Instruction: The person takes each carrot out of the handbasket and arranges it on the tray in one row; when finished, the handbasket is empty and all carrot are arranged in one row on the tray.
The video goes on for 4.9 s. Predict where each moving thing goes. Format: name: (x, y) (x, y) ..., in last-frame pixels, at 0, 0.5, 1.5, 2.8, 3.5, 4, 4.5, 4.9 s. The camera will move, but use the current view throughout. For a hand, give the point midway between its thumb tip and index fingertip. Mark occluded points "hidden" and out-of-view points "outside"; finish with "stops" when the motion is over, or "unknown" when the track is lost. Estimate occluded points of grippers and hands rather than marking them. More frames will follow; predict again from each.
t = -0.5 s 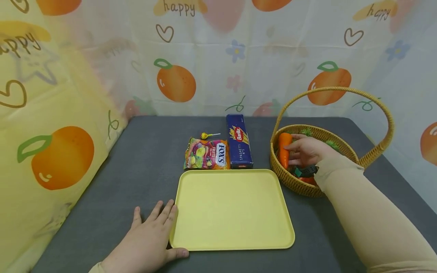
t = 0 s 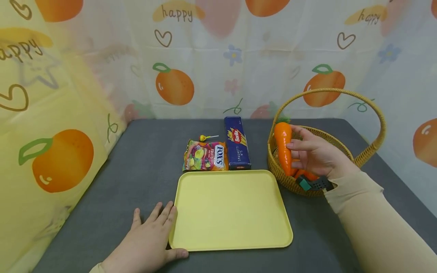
orange toy carrot: (284, 146) (216, 196) (183, 213) stops
orange toy carrot: (298, 156) (298, 156) (298, 156) (282, 153) (288, 139) (238, 175) (208, 199) (202, 209)
right hand: (279, 135) (212, 181) (226, 160) (278, 143) (286, 130) (236, 160) (207, 183) (198, 194)

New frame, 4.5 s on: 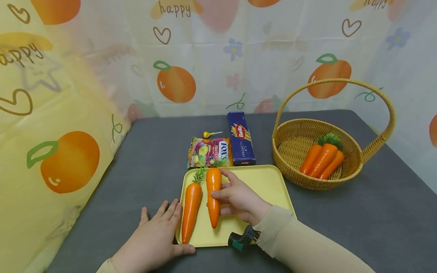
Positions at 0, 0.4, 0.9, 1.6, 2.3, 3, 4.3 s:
orange toy carrot: (214, 196) (207, 206) (202, 209) (213, 210) stops
orange toy carrot: (324, 160) (324, 160) (324, 160) (324, 160) (324, 160) (324, 160) (298, 149)
right hand: (212, 180) (204, 190) (205, 186) (276, 125) (366, 136) (331, 136) (296, 140)

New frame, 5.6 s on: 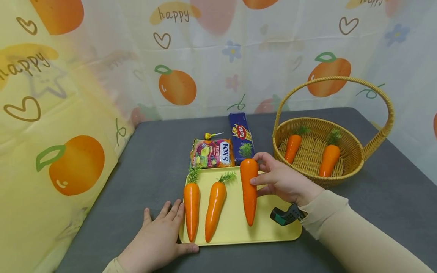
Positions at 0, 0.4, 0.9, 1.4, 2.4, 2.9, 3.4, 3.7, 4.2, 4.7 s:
orange toy carrot: (249, 190) (235, 201) (231, 206) (235, 207) stops
orange toy carrot: (292, 148) (292, 148) (292, 148) (292, 148) (292, 148) (292, 148) (283, 144) (284, 142) (291, 136) (284, 147)
right hand: (245, 171) (231, 184) (230, 186) (262, 138) (318, 127) (302, 127) (279, 137) (284, 135) (286, 127) (278, 133)

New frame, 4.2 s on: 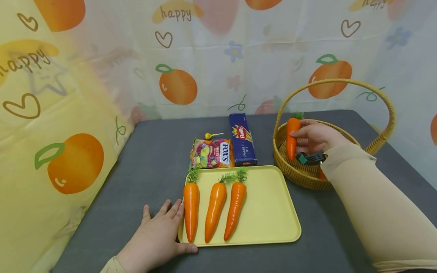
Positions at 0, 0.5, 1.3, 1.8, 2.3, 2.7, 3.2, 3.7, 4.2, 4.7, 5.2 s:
orange toy carrot: (292, 137) (285, 149) (258, 201) (253, 208) stops
orange toy carrot: (322, 174) (322, 174) (322, 174) (322, 174) (322, 174) (322, 174) (322, 174) (322, 174) (302, 155) (283, 152) (284, 154)
right hand: (286, 128) (279, 135) (252, 185) (248, 190) (259, 175) (283, 145) (337, 128) (348, 131) (319, 134) (293, 137) (288, 151)

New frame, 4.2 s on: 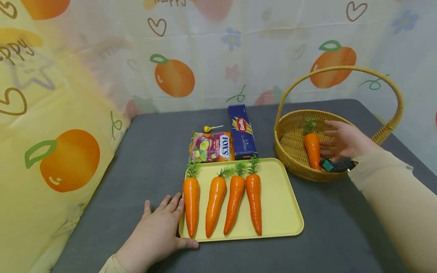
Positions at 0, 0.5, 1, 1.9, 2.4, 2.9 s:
orange toy carrot: (313, 149) (292, 147) (291, 149) (307, 139) (285, 181) hidden
right hand: (321, 125) (294, 129) (289, 143) (300, 131) (279, 167) unknown

